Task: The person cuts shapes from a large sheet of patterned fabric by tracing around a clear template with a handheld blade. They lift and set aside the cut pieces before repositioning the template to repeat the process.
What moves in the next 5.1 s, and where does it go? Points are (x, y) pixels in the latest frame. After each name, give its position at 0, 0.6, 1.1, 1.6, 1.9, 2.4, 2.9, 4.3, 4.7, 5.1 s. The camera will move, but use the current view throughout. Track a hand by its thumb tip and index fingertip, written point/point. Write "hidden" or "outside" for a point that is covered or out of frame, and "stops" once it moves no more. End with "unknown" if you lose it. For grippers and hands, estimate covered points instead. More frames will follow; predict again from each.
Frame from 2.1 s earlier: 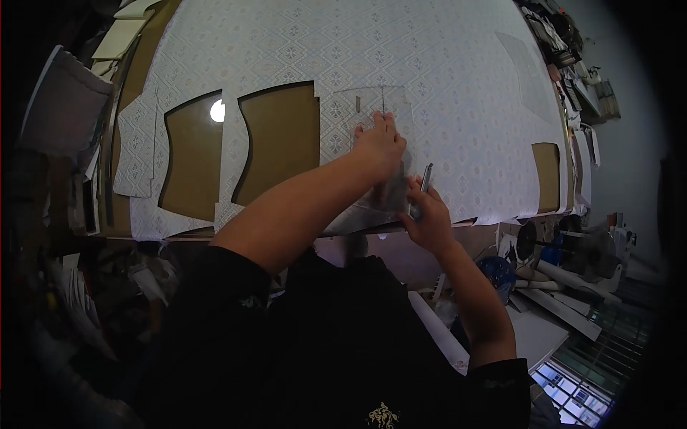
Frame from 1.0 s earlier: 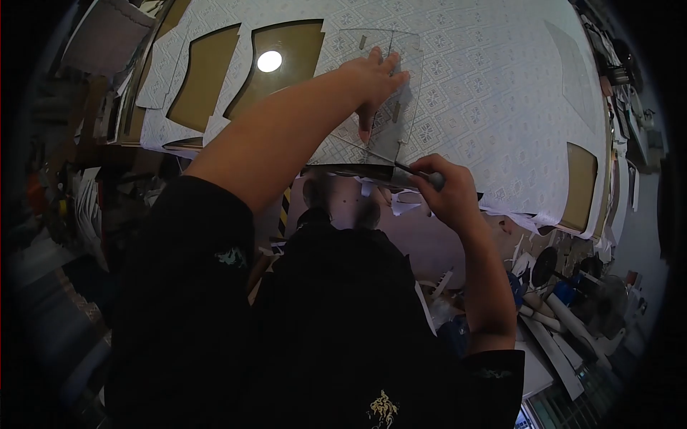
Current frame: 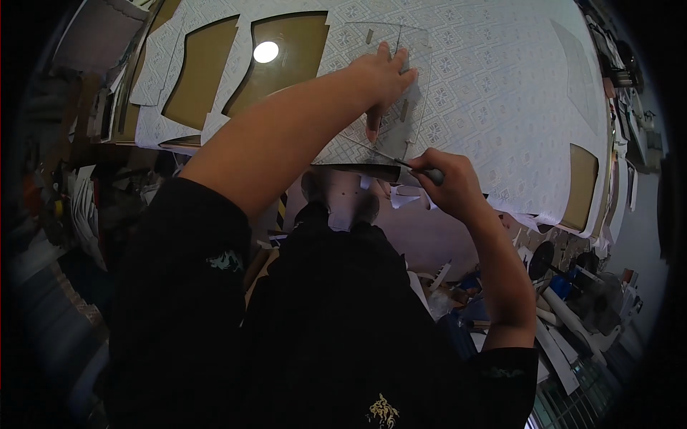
gray-handled cutting blade: (420, 169) (330, 146) (430, 187) (422, 183) (417, 178) (414, 173) (435, 169) (442, 148) (438, 169) (437, 158)
right hand: (413, 176)/(415, 167) (329, 149)/(328, 144) (421, 186)/(426, 176) (416, 174)/(423, 172) (411, 170)/(419, 171) (410, 165)/(416, 162) (425, 164)/(433, 159) (435, 154)/(434, 145) (432, 165)/(436, 160) (429, 149)/(434, 150)

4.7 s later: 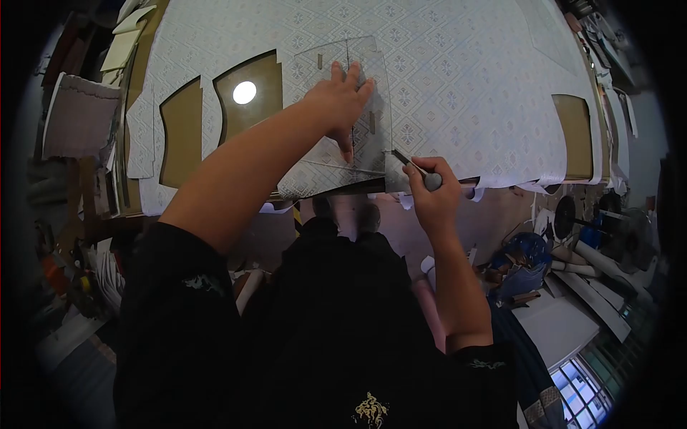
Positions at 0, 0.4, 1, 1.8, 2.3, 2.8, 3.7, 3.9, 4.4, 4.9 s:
gray-handled cutting blade: (418, 169) (413, 159) (408, 98) (405, 45) (401, 39) (400, 61) (391, 39) (392, 27) (308, 34) (302, 36)
left hand: (341, 155)/(368, 79) (344, 159)/(368, 79) (347, 157)/(368, 78) (343, 157)/(365, 81) (344, 154)/(366, 81) (346, 151)/(368, 80) (344, 156)/(368, 81) (344, 151)/(365, 80) (343, 151)/(365, 81) (360, 117)/(367, 84)
right hand: (409, 167)/(413, 161) (403, 153)/(409, 152) (395, 94)/(405, 94) (400, 49)/(400, 44) (398, 48)/(396, 43) (387, 59)/(392, 56) (382, 36)/(389, 34) (386, 34)/(386, 28) (313, 42)/(305, 37) (305, 44)/(298, 41)

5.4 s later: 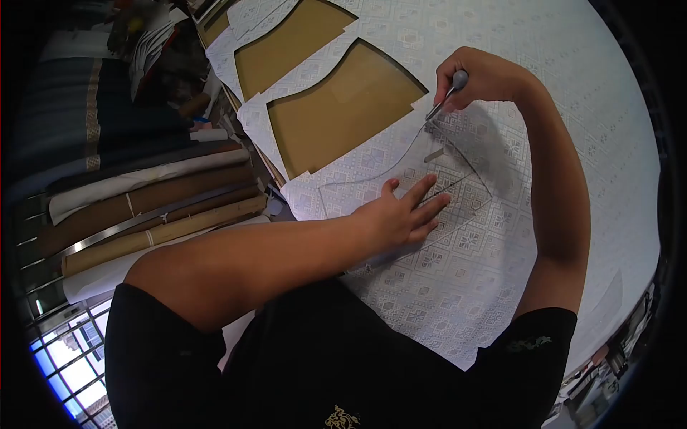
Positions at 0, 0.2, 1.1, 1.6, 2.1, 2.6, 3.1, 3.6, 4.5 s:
clear plastic template with center line: (411, 209) (411, 207) (409, 213) (401, 204) (409, 208) (395, 205) (417, 238) (451, 315) (449, 304)
gray-handled cutting blade: (449, 94) (440, 90) (345, 168) (335, 159) (447, 328) (365, 340) (405, 354) (446, 353) (438, 342)
white patterned fabric piece: hidden hidden hidden hidden hidden hidden (397, 218) (379, 241) (390, 201)
left hand: (405, 228)/(429, 219) (404, 230)/(428, 220) (413, 230)/(432, 222) (417, 233)/(424, 216) (360, 232)/(437, 217) (345, 233)/(422, 222) (374, 268)/(431, 240) (399, 276)/(416, 247) (408, 197)/(401, 155)
right hand: (448, 110)/(441, 100) (441, 105)/(435, 98) (339, 183)/(339, 173) (325, 184)/(319, 172) (444, 316)/(452, 313) (362, 329)/(376, 329) (389, 344)/(398, 347) (422, 344)/(437, 347) (415, 328)/(434, 331)

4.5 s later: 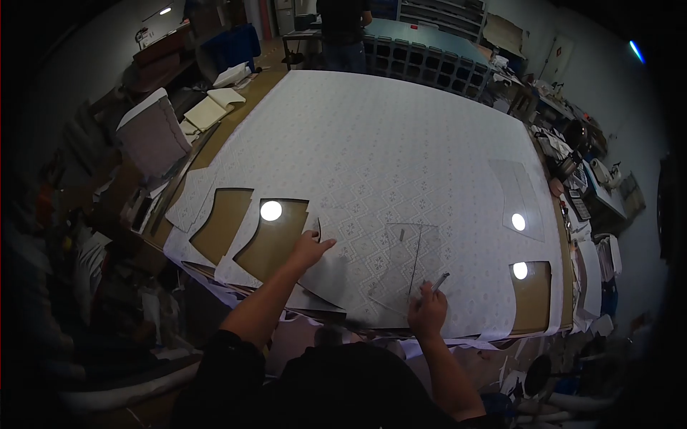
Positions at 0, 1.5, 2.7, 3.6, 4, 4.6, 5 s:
gray-handled cutting blade: (434, 290) (439, 290) (444, 303) stops
white patterned fabric piece: (333, 263) (194, 197) stops
left hand: (335, 244)/(318, 235) (363, 253)/(361, 225) (399, 283)/(400, 252) stops
right hand: (415, 301)/(422, 287) (421, 296)/(429, 284) (423, 319)/(435, 301) (416, 322)/(430, 304) stops

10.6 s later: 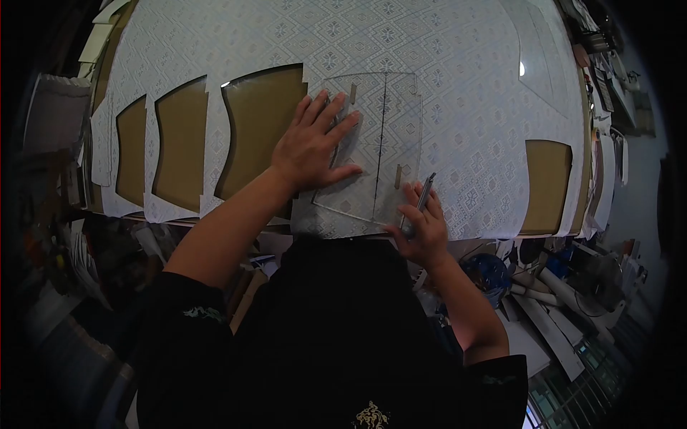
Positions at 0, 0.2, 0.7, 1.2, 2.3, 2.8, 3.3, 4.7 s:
gray-handled cutting blade: (420, 203) (419, 203) (419, 203) (419, 201) (421, 202) (437, 251) (427, 244) (332, 224)
left hand: (356, 167)/(357, 114) (358, 167)/(356, 114) (358, 155)/(356, 110) (376, 202)/(397, 129) (369, 200)/(400, 116) (366, 195)/(406, 115) unknown
right hand: (389, 226)/(402, 209) (388, 226)/(403, 207) (389, 227)/(403, 209) (393, 227)/(403, 208) (393, 225)/(404, 209) (425, 257)/(429, 247) (421, 249)/(422, 240) (329, 224)/(330, 219)

